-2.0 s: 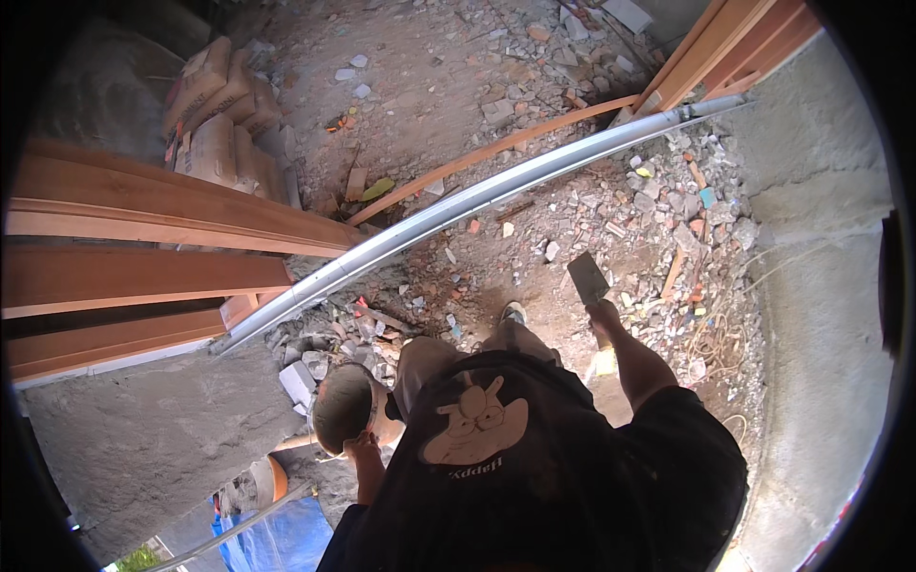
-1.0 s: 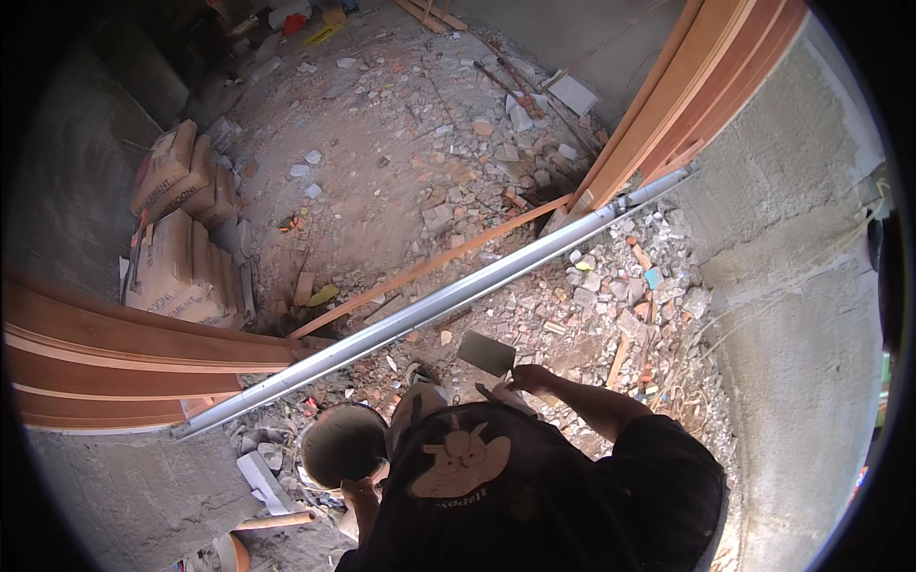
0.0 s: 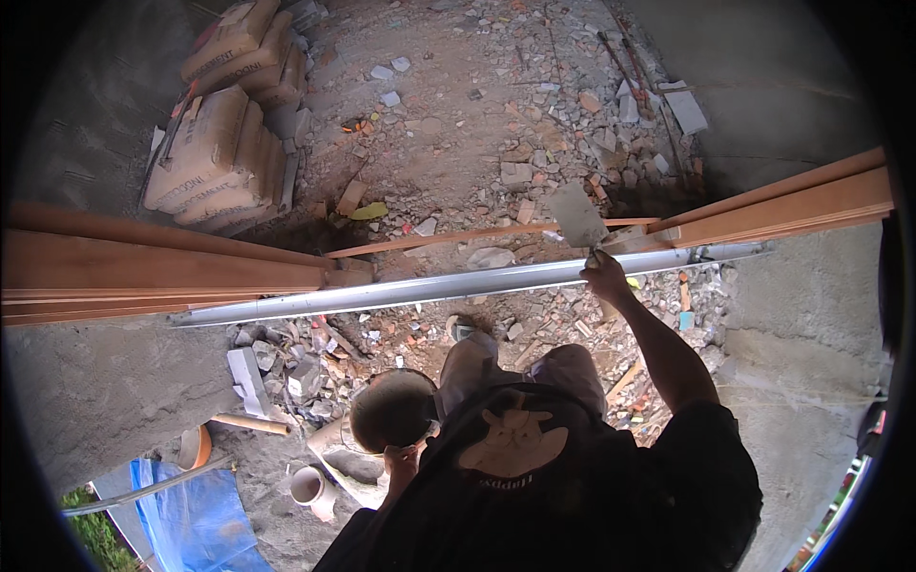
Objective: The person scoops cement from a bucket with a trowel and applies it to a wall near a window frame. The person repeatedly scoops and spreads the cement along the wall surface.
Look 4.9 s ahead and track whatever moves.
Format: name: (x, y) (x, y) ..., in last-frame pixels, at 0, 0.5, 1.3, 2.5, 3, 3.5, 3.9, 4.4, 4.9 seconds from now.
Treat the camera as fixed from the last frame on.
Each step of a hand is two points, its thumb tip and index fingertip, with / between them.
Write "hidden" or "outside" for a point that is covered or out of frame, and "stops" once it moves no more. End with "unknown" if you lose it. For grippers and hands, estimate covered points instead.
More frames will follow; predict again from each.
round cement bucket: (394, 412) (377, 403) (390, 184) (358, 85) (373, 170) (419, 196) (421, 212) (423, 216) (412, 216)
wooden-handled trowel: (581, 223) (654, 158) (484, 86) (431, 42) (348, 104) (328, 185) (329, 223) (323, 262) (298, 249)
left hand: (409, 446)/(404, 450) (372, 447)/(369, 446) (387, 226)/(394, 230) (369, 102)/(375, 108) (396, 171)/(400, 174) (444, 192)/(446, 193) (444, 210)/(448, 210) (443, 220)/(452, 217) (429, 223)/(438, 220)
right hand: (587, 279)/(590, 270) (643, 202)/(652, 196) (509, 104)/(512, 100) (450, 48)/(456, 48) (359, 88)/(356, 88) (340, 160)/(336, 166) (331, 202)/(328, 209) (327, 256)/(327, 260) (300, 231)/(299, 234)

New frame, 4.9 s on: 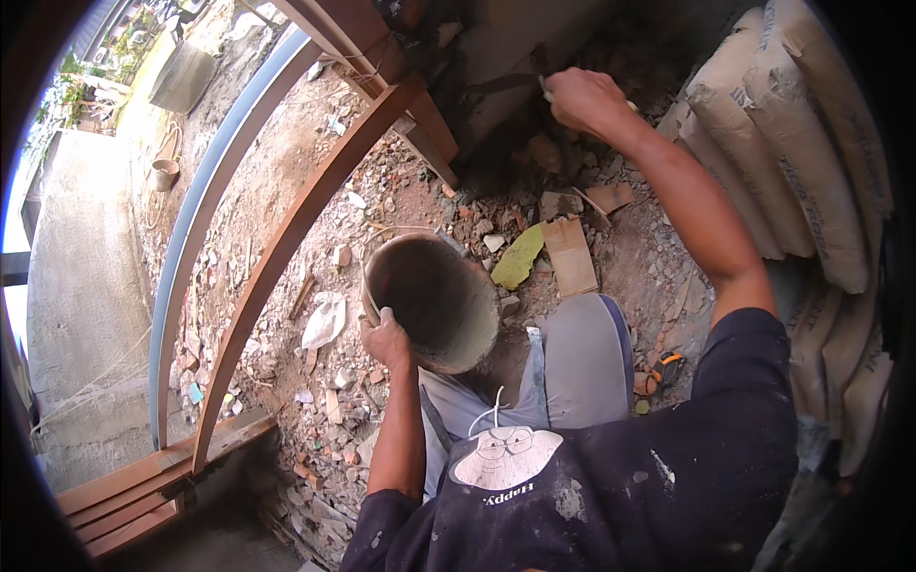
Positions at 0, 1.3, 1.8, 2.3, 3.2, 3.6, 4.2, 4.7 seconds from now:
round cement bucket: (431, 302) (376, 310) (377, 311) (390, 307) (390, 299) (388, 310) stops
wooden-handled trowel: (527, 80) (590, 255) (493, 186) (504, 227) (449, 251) (496, 224) (489, 220) (498, 208)
left hand: (385, 311)/(382, 324) (336, 335)/(333, 334) (341, 339)/(337, 336) (355, 329)/(351, 335) (355, 316)/(351, 320) (354, 332)/(349, 336) (353, 322)/(348, 326) (354, 323)/(344, 326)
right hand: (560, 110)/(560, 107) (576, 291)/(574, 283) (476, 231)/(487, 218) (496, 240)/(502, 245) (477, 291)/(483, 279) (487, 229)/(489, 239) (487, 250)/(496, 243) (504, 227)/(500, 235)

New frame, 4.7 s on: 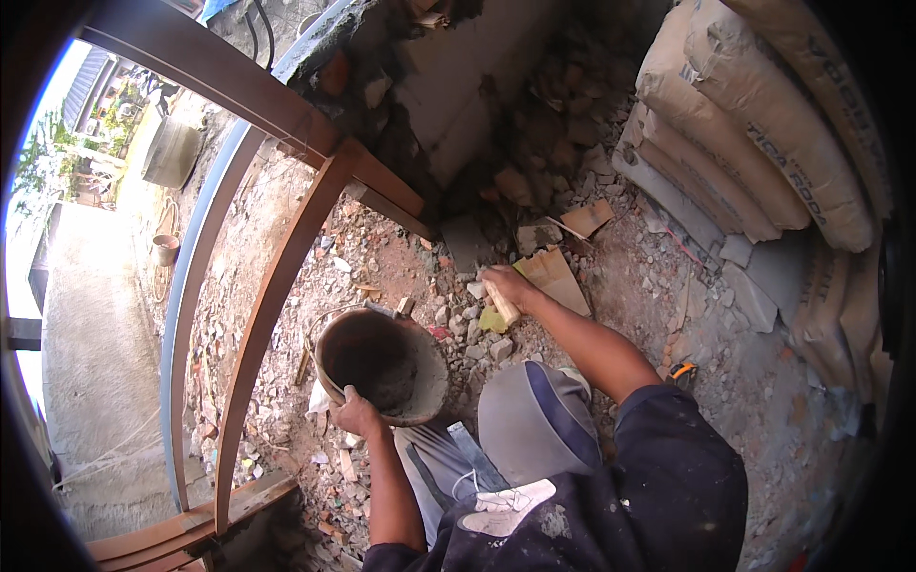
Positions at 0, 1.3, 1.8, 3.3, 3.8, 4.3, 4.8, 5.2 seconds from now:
round cement bucket: (381, 368) (380, 366) (373, 370) (380, 367) (381, 365) (383, 364) (376, 371) (376, 386)
wooden-handled trowel: (474, 255) (471, 236) (471, 229) (489, 223) (501, 289) (455, 294) (451, 292) (509, 281)
left hand: (349, 388)/(341, 391) (346, 384)/(341, 385) (338, 388)/(332, 389) (348, 388)/(346, 394) (351, 385)/(348, 392) (354, 381)/(350, 388) (345, 392)/(343, 396) (346, 420)/(347, 421)
right hand: (482, 272)/(481, 281) (457, 243)/(474, 233) (461, 242)/(461, 240) (485, 226)/(485, 232) (502, 320)/(506, 321) (461, 314)/(466, 319) (478, 320)/(487, 310) (453, 310)/(444, 280)

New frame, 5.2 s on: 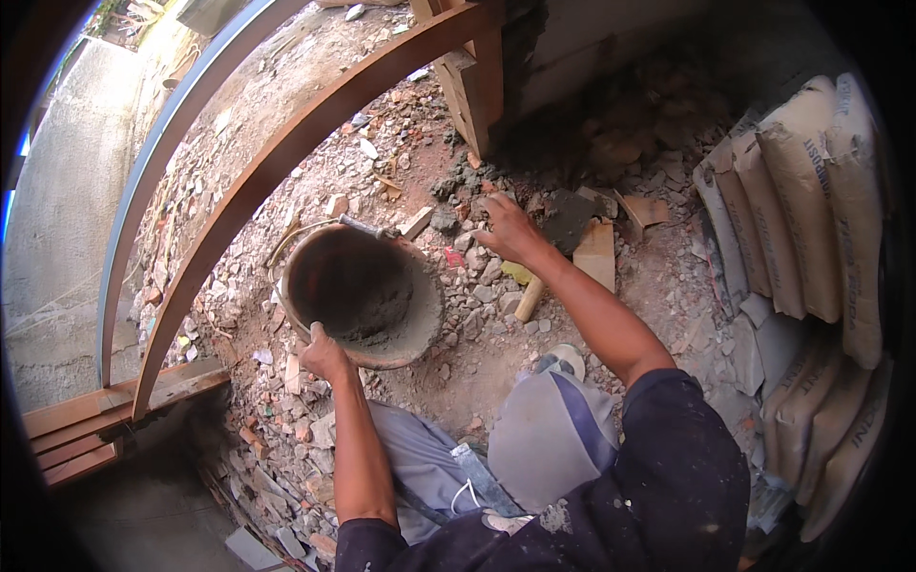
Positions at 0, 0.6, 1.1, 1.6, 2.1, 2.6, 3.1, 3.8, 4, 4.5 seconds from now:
wooden-handled trowel: (558, 235) (558, 235) (558, 235) (558, 235) (559, 225) (533, 146) (520, 115) (523, 134) (517, 148) (515, 144)
gray chunk of rubble: (445, 222) (440, 207) (667, 204) hidden hidden hidden hidden hidden hidden hidden
left hand: (315, 324)/(315, 326) (314, 327)/(314, 328) (311, 325)/(310, 330) (309, 322)/(311, 329) (323, 321)/(318, 330) (331, 320)/(331, 333) (333, 318)/(332, 330) (328, 321)/(323, 330) stops
right hand: (482, 240)/(483, 204) (440, 216)/(435, 209) (668, 210)/(672, 197) (519, 231)/(541, 203) (541, 279)/(562, 258) (559, 161)/(562, 164) (554, 121)/(553, 122) (548, 152)/(550, 152) (545, 167)/(549, 166) (541, 161)/(544, 161)

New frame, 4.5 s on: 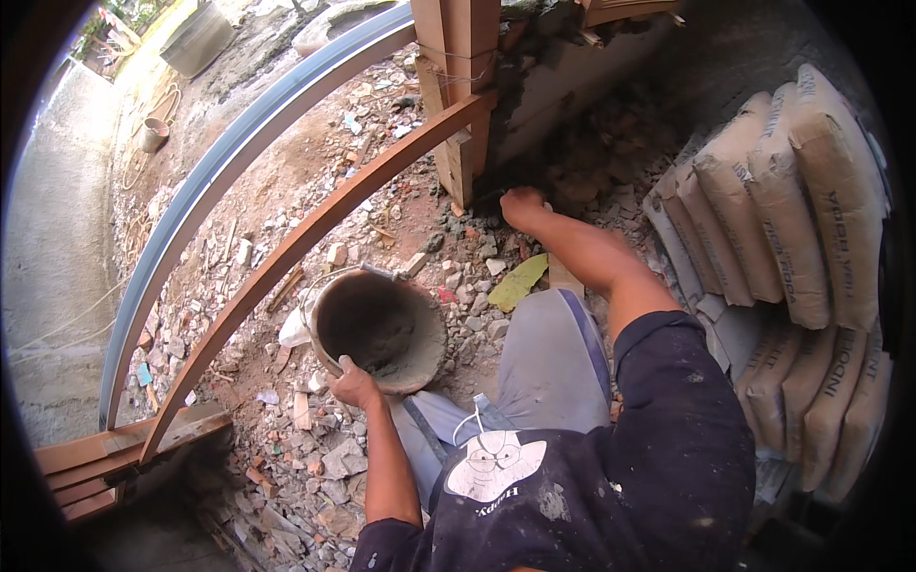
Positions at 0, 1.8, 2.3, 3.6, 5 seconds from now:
wooden-handled trowel: (492, 194) (514, 166) (531, 152) (574, 147) (497, 246)
left hand: (342, 356)/(335, 366) (339, 357)/(334, 365) (340, 355)/(331, 363) (334, 352)/(328, 361) (364, 344)/(355, 352)
right hand: (515, 207)/(517, 207) (536, 179)/(536, 178) (548, 173)/(548, 174) (585, 188)/(582, 182) (489, 250)/(483, 260)

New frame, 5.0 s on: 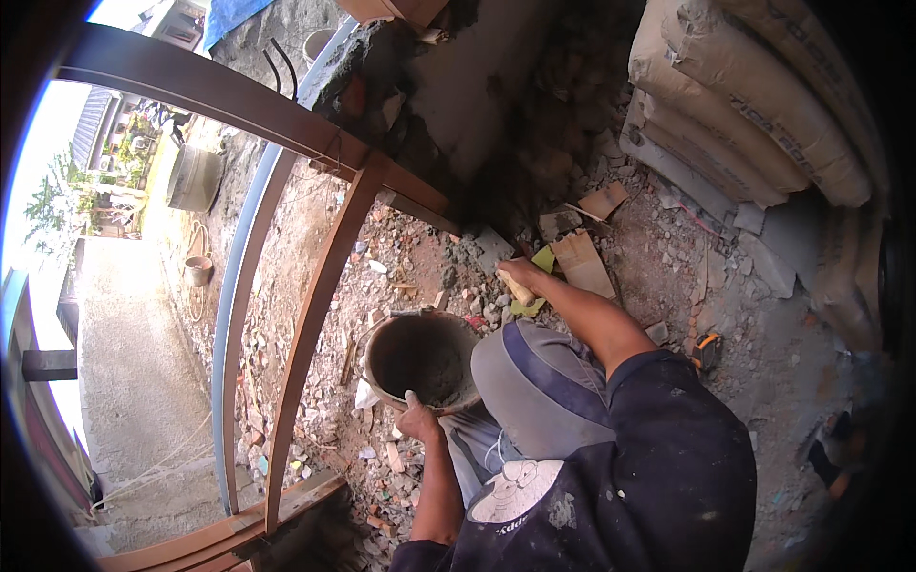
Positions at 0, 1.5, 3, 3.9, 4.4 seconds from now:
round cement bucket: (424, 362) (476, 302) (437, 329) (465, 297) (453, 314)
wooden-handled trowel: (499, 257) (510, 277) (426, 194) (490, 321) (479, 306)
left hand: (409, 392)/(407, 400) (456, 323)/(436, 311) (394, 349)/(399, 355) (445, 319)/(428, 322) (418, 329)/(422, 337)
right hand: (496, 263)/(497, 275) (527, 305)/(530, 295) (429, 231)/(432, 218) (516, 346)/(514, 341) (516, 338)/(516, 339)

